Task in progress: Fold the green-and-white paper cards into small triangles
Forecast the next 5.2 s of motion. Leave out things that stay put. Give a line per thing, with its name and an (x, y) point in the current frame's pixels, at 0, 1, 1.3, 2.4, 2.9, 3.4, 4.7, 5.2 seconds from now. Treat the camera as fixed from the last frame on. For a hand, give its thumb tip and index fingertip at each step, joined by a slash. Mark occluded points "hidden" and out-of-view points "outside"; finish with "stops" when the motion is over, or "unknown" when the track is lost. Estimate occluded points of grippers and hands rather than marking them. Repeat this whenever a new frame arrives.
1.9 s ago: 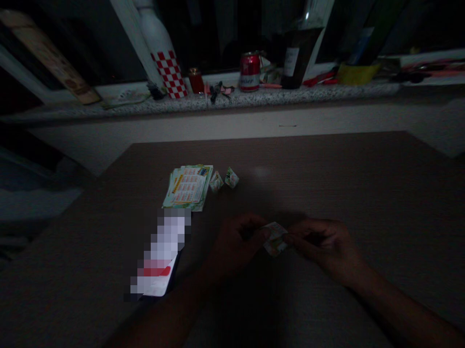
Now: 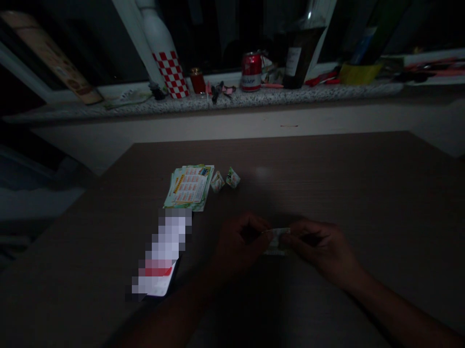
folded green-and-white paper card: (277, 241) (275, 241) (275, 241) (276, 235) (275, 231) (273, 228) (278, 237) (279, 239)
left hand: (273, 235)/(265, 237) (272, 233)/(270, 234) (272, 233)/(268, 233) (271, 229)/(269, 228) (269, 228)/(263, 231) (266, 226)/(257, 231) (275, 234)/(268, 240) (276, 242)/(267, 246)
right hand: (282, 237)/(283, 242) (280, 240)/(277, 243) (281, 239)/(279, 243) (282, 234)/(282, 236) (282, 233)/(282, 241) (285, 229)/(281, 225) (281, 235)/(281, 239) (284, 231)/(284, 224)

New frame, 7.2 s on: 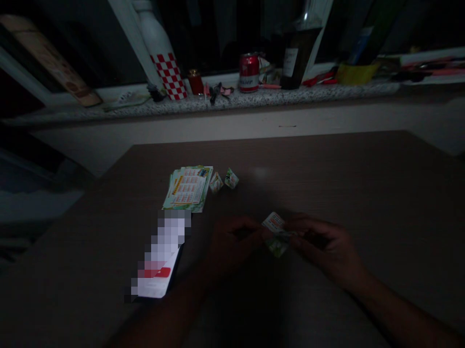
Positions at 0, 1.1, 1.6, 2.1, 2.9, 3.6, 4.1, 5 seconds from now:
folded green-and-white paper card: (276, 234) (282, 238) (280, 243) (279, 240) (282, 244) (290, 253) (290, 244) (288, 234)
left hand: (269, 232)/(266, 237) (273, 233)/(266, 240) (275, 233)/(271, 229) (271, 227)/(271, 235) (269, 228)/(268, 238) (273, 237)/(270, 247) (271, 233)/(271, 242) (268, 228)/(269, 237)
right hand: (288, 241)/(283, 230) (290, 232)/(296, 240) (287, 237)/(296, 244) (277, 248)/(276, 243) (283, 239)/(282, 253) (292, 236)/(290, 255) (282, 245)/(281, 257) (276, 248)/(272, 246)

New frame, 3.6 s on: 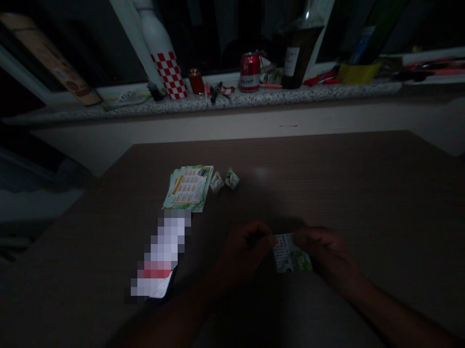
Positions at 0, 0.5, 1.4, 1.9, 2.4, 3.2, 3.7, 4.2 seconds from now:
folded green-and-white paper card: (291, 253) (291, 245) (289, 234) (286, 229) (280, 218) (276, 228) (286, 232) (283, 225)
left hand: (274, 237)/(271, 248) (272, 234)/(271, 242) (269, 228)/(269, 237) (263, 225)/(265, 233) (268, 232)/(271, 235) (264, 232)/(269, 225) (270, 244)/(273, 231) (272, 241)/(275, 234)
right hand: (293, 236)/(290, 255) (283, 246)/(282, 257) (277, 248)/(273, 246) (278, 246)/(275, 241) (291, 231)/(292, 228) (295, 237)/(288, 232) (298, 241)/(293, 230) (298, 238)/(297, 234)

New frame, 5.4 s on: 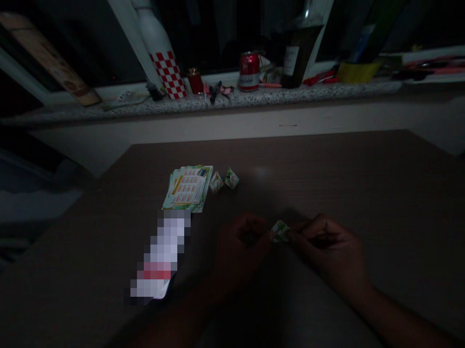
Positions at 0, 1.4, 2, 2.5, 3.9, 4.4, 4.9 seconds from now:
folded green-and-white paper card: (280, 232) (286, 245) (286, 251) (289, 246) (287, 247) (297, 250) (295, 257)
left hand: (272, 233)/(268, 229) (277, 232)/(277, 243) (281, 237)/(279, 248) (281, 236)/(279, 243) (278, 235)/(276, 242) (282, 246)/(286, 255) (282, 247)/(283, 253)
right hand: (289, 234)/(306, 244) (289, 244)/(297, 279) (301, 238)/(304, 275) (280, 258)/(310, 281) (284, 248)/(281, 245) (289, 246)/(289, 244) (289, 250)/(288, 258)

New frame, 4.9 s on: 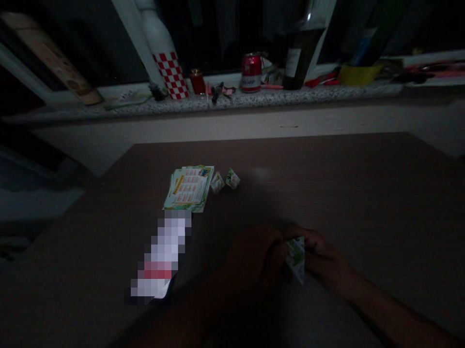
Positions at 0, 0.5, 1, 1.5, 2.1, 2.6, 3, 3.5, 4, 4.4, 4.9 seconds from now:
folded green-and-white paper card: (296, 257) (297, 268) (294, 266) (276, 246) (289, 232) (284, 232) (287, 240) (282, 240) (284, 248) (283, 248) (283, 262)
left hand: (284, 247)/(284, 253) (284, 252)/(283, 271) (285, 243)/(289, 273) (264, 229)/(268, 249) (277, 245)/(280, 226) (281, 244)/(284, 241) (283, 240)/(284, 239) (277, 231)/(277, 238) (278, 242)/(274, 251) (280, 239)/(273, 258) (283, 241)/(270, 263)
right hand: (290, 250)/(289, 258) (278, 264)/(276, 278) (277, 267)/(286, 284) (284, 250)/(295, 252) (296, 244)/(291, 241) (291, 245)/(289, 241) (288, 247)/(288, 238) (279, 250)/(286, 255) (286, 245)/(284, 251) (285, 243)/(285, 257) (283, 249)/(297, 271)

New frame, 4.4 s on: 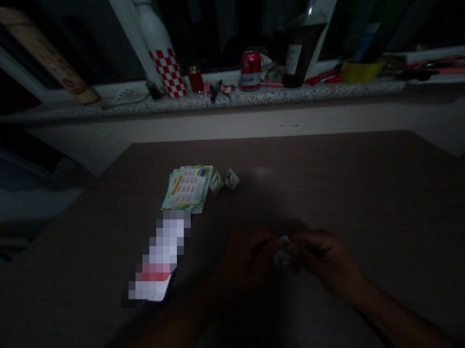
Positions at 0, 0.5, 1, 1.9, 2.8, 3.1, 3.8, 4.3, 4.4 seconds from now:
folded green-and-white paper card: (283, 251) (283, 266) (282, 265) (291, 243) (287, 246) (285, 244) stops
left hand: (280, 242)/(273, 262) (283, 245)/(270, 266) (282, 240)/(272, 267) (283, 240)/(282, 263) (282, 240)/(281, 264) (274, 234)/(274, 260) (275, 237)/(270, 258) (281, 243)/(272, 262) (279, 243)/(270, 264)
right hand: (285, 247)/(285, 261) (283, 252)/(297, 274) (283, 250)/(300, 276) (282, 256)/(298, 289) (295, 244)/(301, 289) (297, 240)/(288, 255) (290, 241)/(293, 259) (288, 248)/(295, 266) (288, 248)/(297, 267)

